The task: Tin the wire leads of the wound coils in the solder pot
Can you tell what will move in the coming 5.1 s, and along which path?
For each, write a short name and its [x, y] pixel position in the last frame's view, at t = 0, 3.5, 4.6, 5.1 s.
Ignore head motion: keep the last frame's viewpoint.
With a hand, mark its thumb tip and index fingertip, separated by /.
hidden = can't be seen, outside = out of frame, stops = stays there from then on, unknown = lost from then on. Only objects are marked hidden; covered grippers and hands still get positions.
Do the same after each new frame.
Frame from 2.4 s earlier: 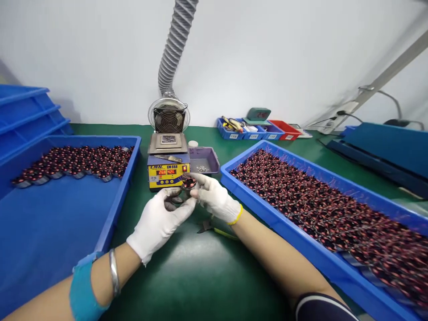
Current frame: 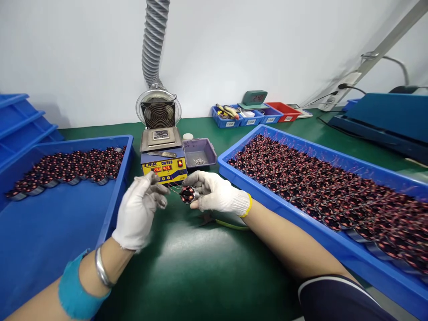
wound copper coil with wire leads: [188, 193] [173, 110] hidden hidden
left hand: [157, 176]/[158, 180] [186, 197]/[182, 194] unknown
right hand: [189, 208]/[183, 185] [166, 93]/[173, 109] unknown

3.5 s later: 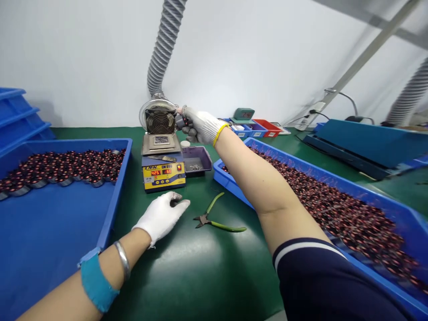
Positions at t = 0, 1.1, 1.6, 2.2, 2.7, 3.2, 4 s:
wound copper coil with wire leads: hidden hidden hidden hidden hidden [176, 203] [174, 212]

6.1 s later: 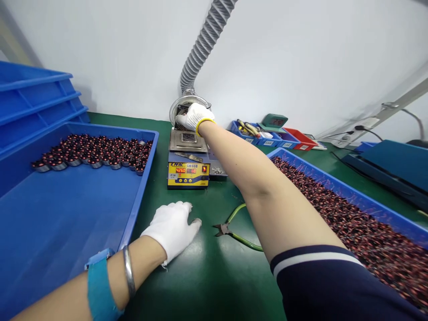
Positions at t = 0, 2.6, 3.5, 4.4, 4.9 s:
wound copper coil with wire leads: hidden hidden [132, 171] [212, 228] [216, 133]
left hand: [197, 217]/[190, 210] [146, 169]/[137, 162] [140, 169]/[134, 168] [204, 229]/[205, 215] [186, 231]/[182, 215]

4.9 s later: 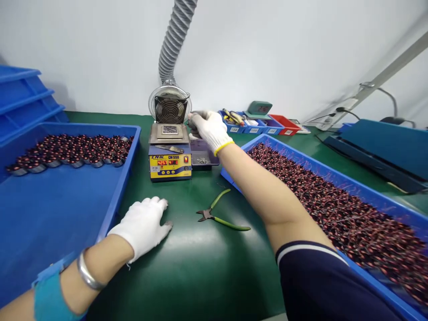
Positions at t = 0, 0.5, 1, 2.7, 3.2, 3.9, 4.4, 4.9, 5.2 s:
wound copper coil with wire leads: [192, 122] [168, 105] [168, 107] [263, 168] [398, 277] hidden hidden hidden hidden
wound copper coil with wire leads: hidden hidden hidden hidden hidden hidden [115, 161] [134, 173] [175, 200]
right hand: [189, 111]/[189, 115] [165, 100]/[171, 102] [162, 106]/[170, 108] [262, 177]/[259, 158] [384, 284]/[381, 269] [208, 269]/[199, 258] [159, 257]/[152, 240] [162, 228]/[167, 193] [173, 206]/[171, 190]

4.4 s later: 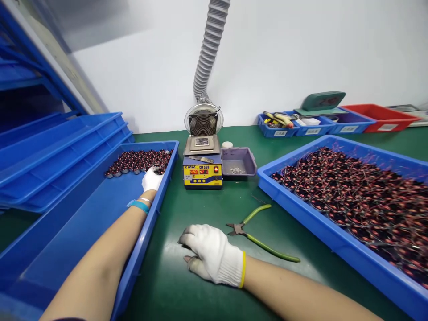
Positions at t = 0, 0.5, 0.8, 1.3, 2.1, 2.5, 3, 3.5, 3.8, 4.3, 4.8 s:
wound copper coil with wire leads: [159, 170] [169, 181] [200, 208] [201, 216] [205, 211] [197, 220] [216, 150] [192, 119] stops
left hand: [165, 169]/[159, 169] [182, 180]/[168, 177] [213, 211]/[195, 196] [200, 207]/[203, 188] [193, 194]/[194, 193] [179, 184]/[179, 183] [183, 182]/[189, 186] [204, 205]/[206, 205] [205, 207]/[207, 208] stops
right hand: [186, 260]/[182, 242] [189, 233]/[194, 201] [198, 214]/[197, 198] [190, 230]/[196, 204] [195, 221]/[202, 201] [192, 229]/[196, 208] [206, 158]/[209, 144] [190, 123]/[199, 114] [190, 127]/[199, 118] [189, 130]/[199, 122] [190, 126]/[200, 118]

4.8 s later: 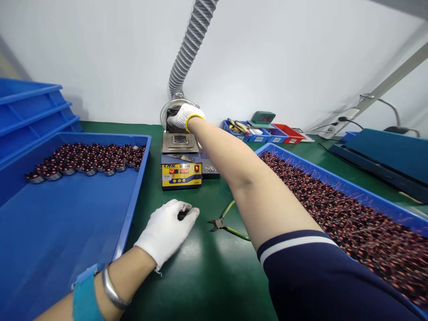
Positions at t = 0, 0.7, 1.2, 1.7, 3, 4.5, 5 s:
wound copper coil with wire leads: [173, 113] [176, 114] [177, 118] [192, 114] [207, 136] outside outside
right hand: [170, 120]/[179, 113] [172, 115]/[181, 113] [173, 123]/[182, 117] [185, 111]/[192, 119] [205, 142]/[202, 127] outside [322, 264]/[313, 244]

